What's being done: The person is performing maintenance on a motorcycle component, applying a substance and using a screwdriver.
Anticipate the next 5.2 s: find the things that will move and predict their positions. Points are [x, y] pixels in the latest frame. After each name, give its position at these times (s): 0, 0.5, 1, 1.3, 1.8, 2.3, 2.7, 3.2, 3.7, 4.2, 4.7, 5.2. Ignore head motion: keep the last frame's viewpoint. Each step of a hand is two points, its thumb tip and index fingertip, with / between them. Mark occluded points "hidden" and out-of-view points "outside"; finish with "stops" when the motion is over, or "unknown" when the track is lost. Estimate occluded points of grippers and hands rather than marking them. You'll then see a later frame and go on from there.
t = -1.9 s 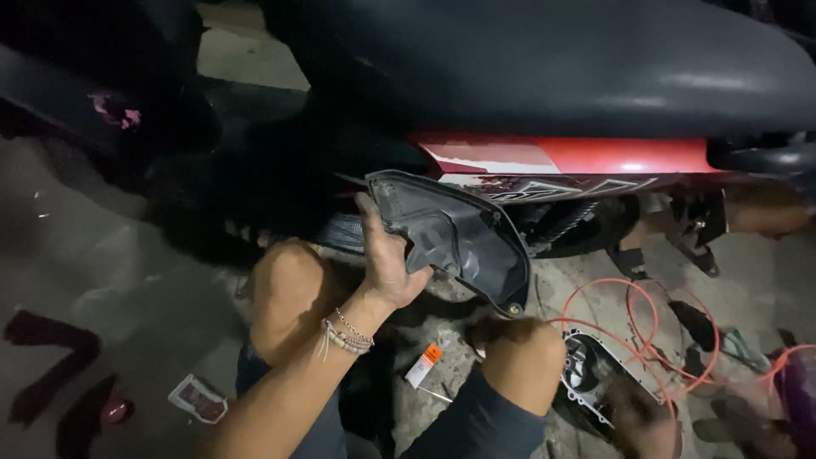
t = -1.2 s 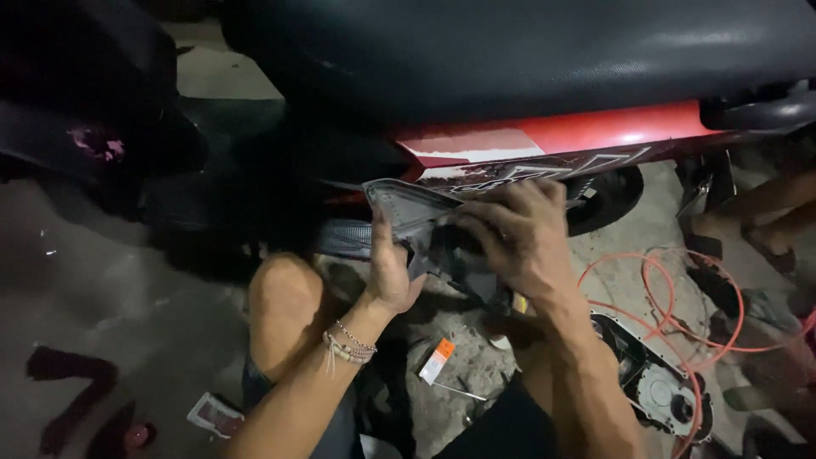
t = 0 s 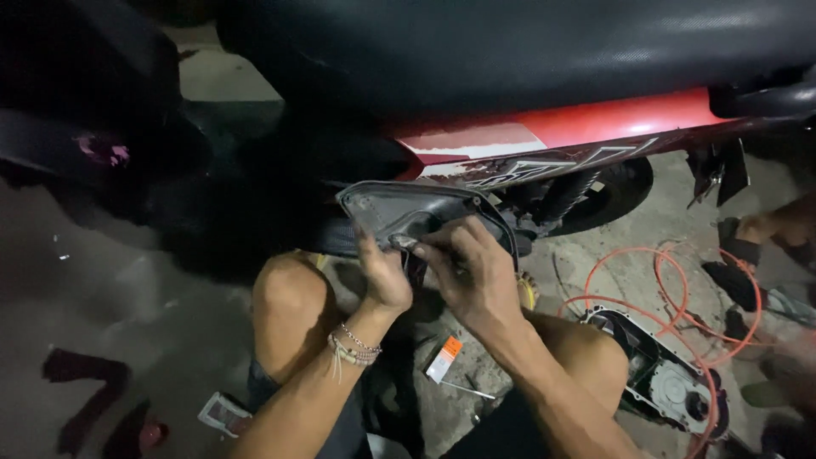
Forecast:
black plastic motorcycle cover: [428, 218] [418, 217] [420, 221] [413, 224] [423, 224] [422, 224] [433, 232] [422, 244] [430, 245] [426, 241] [425, 221] [446, 237]
small cleaning brush: [411, 244] [447, 225] [418, 251] [444, 257] [455, 247] [431, 247] [432, 255] [416, 266] [421, 278] [411, 266] [485, 222] [489, 219]
left hand: [356, 215]/[366, 188] [362, 249]/[368, 217] [389, 249]/[361, 231] [394, 258]/[362, 233] [351, 206]/[399, 174] [380, 237]/[357, 202] [351, 225]/[385, 204] [366, 253]/[365, 225] [345, 234]/[405, 205] [366, 244]/[365, 213] [339, 197]/[385, 193] [391, 194]/[418, 194]
right hand: [426, 243]/[428, 236] [455, 241]/[460, 238] [430, 256]/[434, 253] [462, 269]/[463, 264] [472, 285]/[467, 255] [451, 278]/[441, 253] [458, 293]/[449, 263] [436, 306]/[428, 280] [443, 297]/[427, 282] [447, 306]/[432, 270] [507, 255]/[505, 225] [497, 237]/[508, 227]

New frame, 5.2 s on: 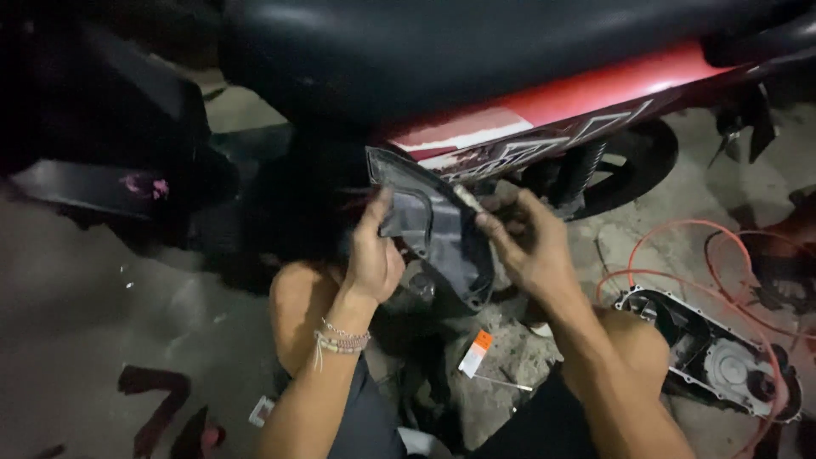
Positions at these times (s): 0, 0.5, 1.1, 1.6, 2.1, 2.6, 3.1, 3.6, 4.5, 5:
black plastic motorcycle cover: [433, 224] [423, 230] [436, 255] [436, 253] [432, 257] [434, 260] [434, 266] [430, 280] [432, 289] [417, 240]
small cleaning brush: [472, 201] [456, 231] [431, 248] [437, 232] [452, 221] [429, 226] [424, 245] [434, 233] [424, 254] [434, 248]
left hand: [374, 188]/[403, 186] [357, 188]/[372, 179] [387, 197]/[397, 181] [382, 197]/[390, 183] [379, 196]/[385, 178] [374, 195]/[383, 180] [376, 197]/[381, 183] [393, 190]/[393, 178] [396, 195]/[397, 184] [338, 207]/[345, 185]
right hand: [481, 218]/[493, 207] [477, 241]/[479, 232] [445, 248]/[459, 237] [444, 235]/[463, 226] [466, 219]/[484, 214] [449, 213]/[470, 216] [447, 230]/[468, 230] [447, 231]/[467, 232] [446, 242]/[464, 236] [457, 262]/[450, 243]

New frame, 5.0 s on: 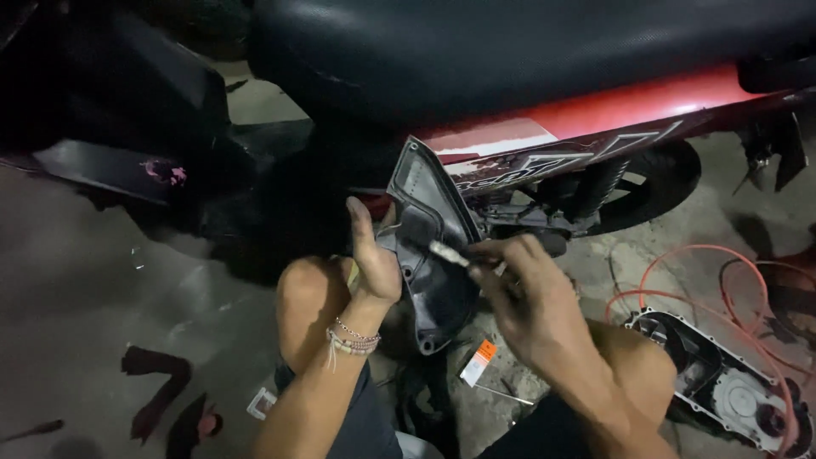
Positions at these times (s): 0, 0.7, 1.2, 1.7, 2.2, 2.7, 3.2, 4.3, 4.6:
black plastic motorcycle cover: [431, 245] [402, 213] [457, 214] [442, 267] [441, 246] [449, 247] [446, 245] [432, 232] [449, 240]
small cleaning brush: [454, 256] [452, 255] [521, 223] [507, 228] [477, 263] [475, 245] [481, 244] [555, 215] [483, 255]
left hand: [356, 206]/[362, 185] [373, 235]/[374, 205] [322, 226]/[422, 199] [421, 242]/[432, 247] [406, 210]/[415, 202] [414, 210]/[436, 211] [407, 223]/[422, 212] [388, 233]/[398, 213] [415, 233]/[422, 211]
right hand: [477, 272]/[471, 252] [439, 299]/[457, 260] [539, 244]/[526, 222] [515, 255]/[517, 224] [495, 272]/[501, 262] [490, 257]/[505, 261] [494, 260]/[502, 257] [559, 230]/[572, 232] [495, 262]/[512, 256]

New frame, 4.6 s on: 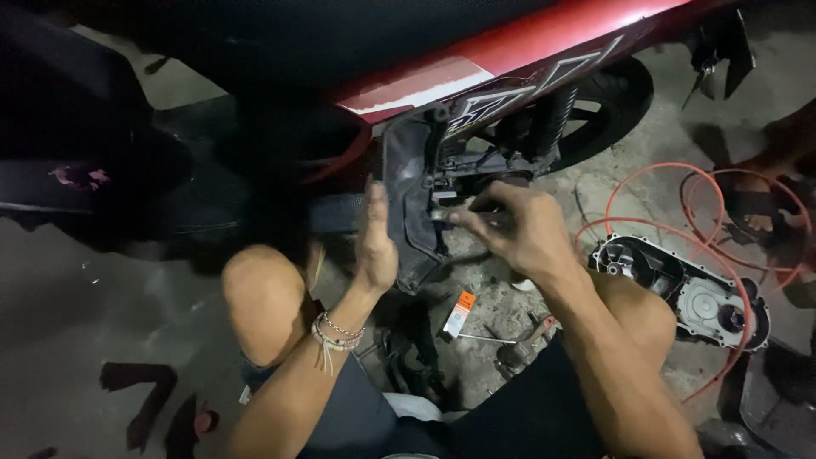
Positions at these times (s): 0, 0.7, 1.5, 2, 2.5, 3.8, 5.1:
black plastic motorcycle cover: [411, 204] [416, 207] [411, 205] [390, 190] [375, 179] [390, 201] [399, 193]
small cleaning brush: [446, 214] [440, 209] [475, 196] [437, 201] [409, 197] [494, 203] [468, 196]
left hand: [371, 202]/[378, 177] [394, 208]/[405, 166] [383, 214]/[386, 178] [359, 213]/[368, 188] [369, 211]/[397, 178] [347, 216]/[356, 193] [364, 205]/[392, 181]
right hand: [459, 219]/[476, 210] [452, 221]/[473, 220] [482, 205]/[504, 206] [452, 224]/[450, 204] [435, 221]/[418, 209] [510, 213]/[517, 209] [478, 199]/[493, 194]

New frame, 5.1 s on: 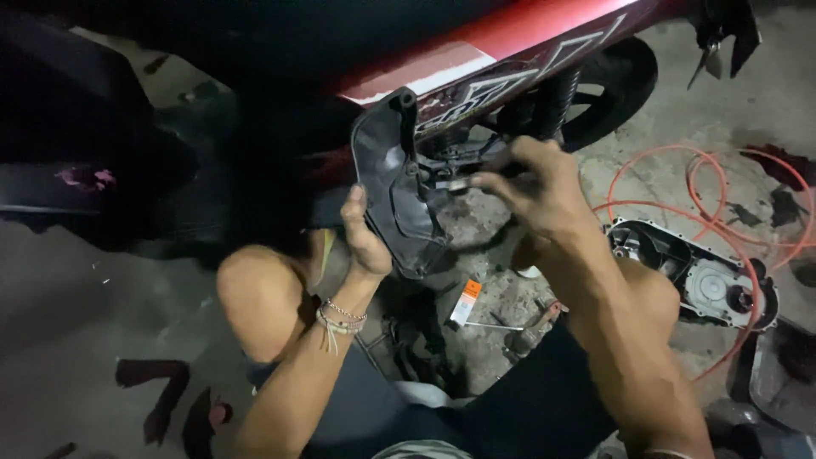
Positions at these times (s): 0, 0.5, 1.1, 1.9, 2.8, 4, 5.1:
black plastic motorcycle cover: [394, 185] [386, 189] [370, 179] [342, 187] [349, 172] [330, 169] [386, 279]
small cleaning brush: [464, 184] [472, 165] [436, 184] [414, 201] [421, 193] [421, 202] [427, 277]
left hand: [359, 200]/[386, 174] [354, 202]/[374, 167] [319, 203]/[356, 157] [301, 189]/[304, 164] [314, 181]/[317, 165] [280, 193]/[292, 153] [374, 232]/[406, 217]
right hand: [475, 186]/[489, 180] [476, 172]/[493, 166] [446, 186]/[461, 190] [427, 205]/[443, 205] [437, 199]/[454, 202] [431, 213]/[436, 202] [464, 300]/[443, 274]

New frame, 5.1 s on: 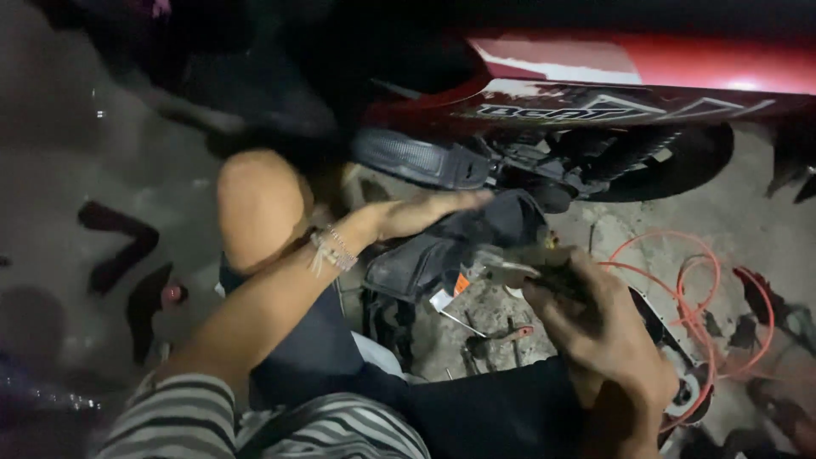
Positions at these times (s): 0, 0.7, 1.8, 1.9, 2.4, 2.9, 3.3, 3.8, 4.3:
black plastic motorcycle cover: [449, 247] [449, 263] [448, 255] [453, 248] [454, 241] [457, 245] [453, 249] [456, 231] [459, 209]
small cleaning brush: [505, 265] [458, 274] [442, 263] [470, 245] [519, 224] [476, 243] [450, 250] [512, 222] [503, 221]
left hand: [472, 198]/[489, 197] [502, 228]/[516, 228] [506, 202]/[516, 204] [504, 200]/[513, 200] [494, 181]/[508, 180] [503, 186]/[511, 194] [507, 182]/[507, 188] [493, 182]/[503, 182] [476, 158]/[495, 151]
right hand: [534, 304]/[523, 271] [486, 279]/[487, 273] [502, 270]/[502, 247] [509, 270]/[513, 242] [551, 244]/[562, 234] [468, 239]/[495, 233] [469, 232]/[495, 235] [520, 226]/[546, 223] [534, 234]/[573, 224]

